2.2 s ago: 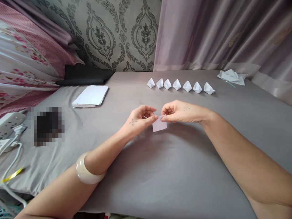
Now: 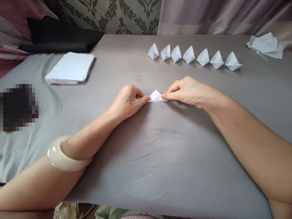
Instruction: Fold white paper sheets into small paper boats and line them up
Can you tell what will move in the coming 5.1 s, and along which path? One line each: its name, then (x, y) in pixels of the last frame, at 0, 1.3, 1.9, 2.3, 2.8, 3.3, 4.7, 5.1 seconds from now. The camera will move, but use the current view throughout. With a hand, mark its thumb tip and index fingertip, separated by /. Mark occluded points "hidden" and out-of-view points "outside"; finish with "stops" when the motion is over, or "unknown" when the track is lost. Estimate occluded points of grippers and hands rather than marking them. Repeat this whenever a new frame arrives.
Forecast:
left hand: (150, 98)/(144, 103) (149, 98)/(144, 104) (152, 106)/(152, 106) (150, 101)/(150, 104) (151, 101)/(145, 104) (150, 102)/(144, 105) (149, 105)/(160, 105) (151, 108)/(159, 107)
right hand: (161, 98)/(167, 100) (161, 99)/(168, 103) (164, 105)/(163, 106) (165, 101)/(165, 105) (163, 101)/(168, 103) (161, 102)/(169, 103) (173, 101)/(169, 101) (175, 108)/(162, 107)

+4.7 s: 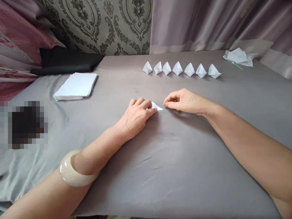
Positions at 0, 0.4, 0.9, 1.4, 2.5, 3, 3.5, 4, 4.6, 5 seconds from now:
white folded paper boat: (156, 107) (156, 107) (153, 104) (150, 108) (154, 107) (151, 111) (156, 111) (159, 111) (157, 101) (159, 104)
left hand: (147, 112)/(157, 112) (149, 115)/(156, 113) (148, 116)/(153, 116) (138, 119)/(138, 125) (152, 110)/(149, 112) (157, 107)/(151, 109) (159, 104)/(150, 114) (160, 107)/(151, 117) (159, 103)/(155, 111) (161, 106)/(157, 112)
right hand: (167, 107)/(164, 108) (170, 113)/(159, 113) (164, 116)/(151, 110) (158, 118)/(153, 113) (158, 108)/(155, 104) (151, 109)/(154, 109) (162, 99)/(163, 109) (156, 107)/(160, 114) (164, 104)/(160, 104) (163, 104)/(163, 107)

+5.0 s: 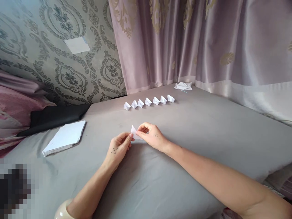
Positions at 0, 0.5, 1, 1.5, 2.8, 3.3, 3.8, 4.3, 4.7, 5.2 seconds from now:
white folded paper boat: (134, 132) (135, 132) (135, 133) (134, 135) (132, 133) (133, 139) (131, 137) (130, 136) (134, 134) (133, 135)
left hand: (135, 134)/(135, 139) (135, 134)/(136, 137) (135, 134)/(136, 138) (132, 132)/(137, 137) (133, 133)/(133, 130) (132, 133)/(132, 137) (132, 132)/(129, 137) (128, 132)/(129, 135) (134, 134)/(134, 132) (135, 134)/(138, 130)
right hand: (137, 132)/(138, 133) (137, 133)/(138, 133) (135, 134)/(136, 134) (133, 136)/(133, 137) (133, 133)/(134, 130) (131, 133)/(134, 139) (135, 137)/(130, 137) (133, 134)/(132, 137) (136, 131)/(134, 133) (137, 131)/(133, 136)

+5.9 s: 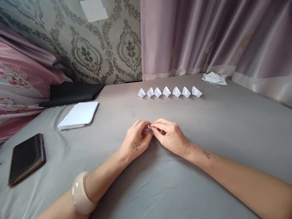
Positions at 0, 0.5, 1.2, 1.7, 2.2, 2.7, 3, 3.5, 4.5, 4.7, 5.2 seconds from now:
white folded paper boat: (149, 129) (151, 133) (150, 133) (150, 134) (150, 135) (151, 133) (151, 132) (150, 133) (150, 131) (149, 126) (148, 130)
left hand: (149, 131)/(153, 128) (146, 133)/(152, 129) (143, 135)/(146, 138) (145, 134)/(147, 138) (149, 136)/(151, 136) (148, 132)/(150, 136) (148, 128)/(149, 124) (150, 130)/(150, 134) (146, 135)/(144, 123) (149, 129)/(148, 124) (147, 127)/(148, 126)
right hand: (155, 128)/(149, 131) (159, 130)/(154, 132) (160, 136)/(155, 138) (157, 136)/(158, 139) (159, 138)/(155, 139) (154, 133)/(154, 136) (156, 131)/(153, 135) (156, 132)/(157, 138) (157, 129)/(159, 135) (154, 129)/(155, 134) (152, 128)/(150, 129)

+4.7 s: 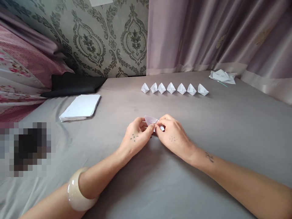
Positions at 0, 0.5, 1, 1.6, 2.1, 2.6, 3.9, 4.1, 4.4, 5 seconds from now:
white folded paper boat: (152, 123) (151, 127) (153, 127) (151, 127) (153, 128) (151, 129) (152, 124) stops
left hand: (152, 126)/(151, 121) (150, 123)/(151, 122) (152, 124)/(147, 134) (150, 124)/(145, 133) (151, 126)/(147, 135) (150, 124)/(149, 132) (152, 127)/(152, 131) (152, 127)/(153, 133) (150, 127)/(152, 133) (150, 129)/(148, 130)
right hand: (158, 126)/(157, 132) (155, 125)/(153, 126) (154, 125)/(154, 132) (154, 124)/(153, 129) (157, 120)/(161, 131) (156, 122)/(159, 132) (155, 126)/(149, 122) (155, 125)/(149, 120) (154, 128)/(148, 124) (155, 128)/(150, 129)

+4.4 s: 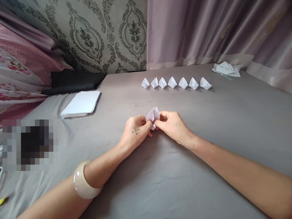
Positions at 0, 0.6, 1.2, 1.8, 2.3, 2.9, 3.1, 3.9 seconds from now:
white folded paper boat: (153, 117) (153, 118) (154, 122) (143, 114) (143, 113) (136, 86) (135, 83) (136, 84)
left hand: (151, 122)/(153, 128) (151, 124)/(149, 126) (151, 119)/(148, 127) (141, 114)/(141, 115) (141, 112)/(144, 112) (126, 104)/(121, 102) (127, 105)/(122, 102) (127, 107)/(127, 105)
right hand: (155, 123)/(149, 119) (156, 123)/(152, 124) (155, 118)/(155, 125) (150, 121)/(149, 116) (149, 121)/(145, 122) (137, 88)/(136, 90) (136, 85)/(135, 87) (145, 125)/(139, 126)

